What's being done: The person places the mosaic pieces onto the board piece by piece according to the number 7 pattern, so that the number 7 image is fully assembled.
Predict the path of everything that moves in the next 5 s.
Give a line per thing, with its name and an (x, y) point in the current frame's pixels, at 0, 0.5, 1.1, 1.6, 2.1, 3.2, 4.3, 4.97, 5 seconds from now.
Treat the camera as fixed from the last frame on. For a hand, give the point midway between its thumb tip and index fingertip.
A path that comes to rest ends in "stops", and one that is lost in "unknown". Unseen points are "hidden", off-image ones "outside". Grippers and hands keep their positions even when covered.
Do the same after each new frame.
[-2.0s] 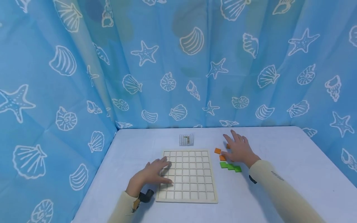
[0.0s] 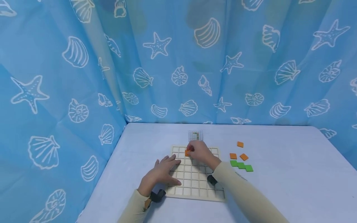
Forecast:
green square tile: (234, 164) (234, 164) (234, 164) (234, 164) (234, 164) (235, 163) (233, 155) (225, 144) (224, 144)
right hand: (189, 151) (191, 153) (191, 153) (202, 152) (220, 153) (233, 162) (233, 154) (225, 142) (225, 142)

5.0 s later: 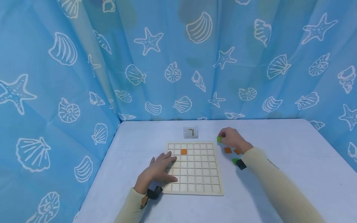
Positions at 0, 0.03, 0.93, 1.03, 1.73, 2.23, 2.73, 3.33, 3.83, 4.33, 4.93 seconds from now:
green square tile: (219, 139) (219, 139) (190, 152) stops
right hand: (220, 137) (219, 137) (193, 149) (192, 150) (193, 150) (196, 147) (223, 141) (237, 148) stops

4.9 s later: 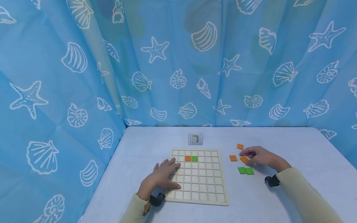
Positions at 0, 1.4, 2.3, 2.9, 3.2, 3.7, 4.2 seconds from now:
orange square tile: (244, 160) (228, 141) (202, 156) (201, 159) stops
right hand: (243, 158) (228, 142) (205, 153) stops

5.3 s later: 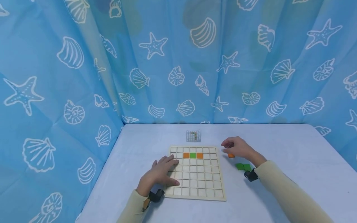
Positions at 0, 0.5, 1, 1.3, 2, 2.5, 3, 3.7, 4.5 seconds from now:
green square tile: (247, 167) (247, 167) (247, 167) (247, 167) (248, 167) (253, 165) (235, 157) (213, 153) (200, 161)
right hand: (222, 147) (230, 152) (234, 153) (237, 160) (245, 166) (250, 164) (233, 156) (212, 152) (202, 157)

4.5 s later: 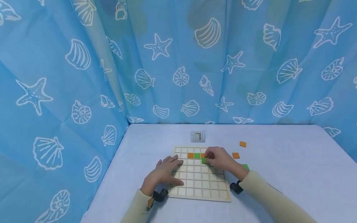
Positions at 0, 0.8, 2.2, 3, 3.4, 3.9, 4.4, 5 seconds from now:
orange square tile: (243, 144) (243, 144) hidden (243, 144) (243, 144) (243, 146) (246, 143) (229, 135)
right hand: (207, 158) (207, 161) (235, 147) (242, 143) (241, 144) (242, 145) (245, 142) (228, 135)

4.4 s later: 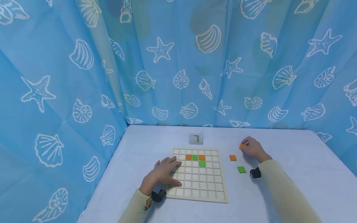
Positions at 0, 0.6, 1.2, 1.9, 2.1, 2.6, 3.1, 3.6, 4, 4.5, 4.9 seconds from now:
orange square tile: (243, 146) (227, 138) (209, 157) (202, 170) stops
right hand: (242, 145) (226, 137) (209, 154) (204, 168) (204, 168) (204, 168) (204, 169) (204, 169) (208, 158) (225, 153) (237, 165)

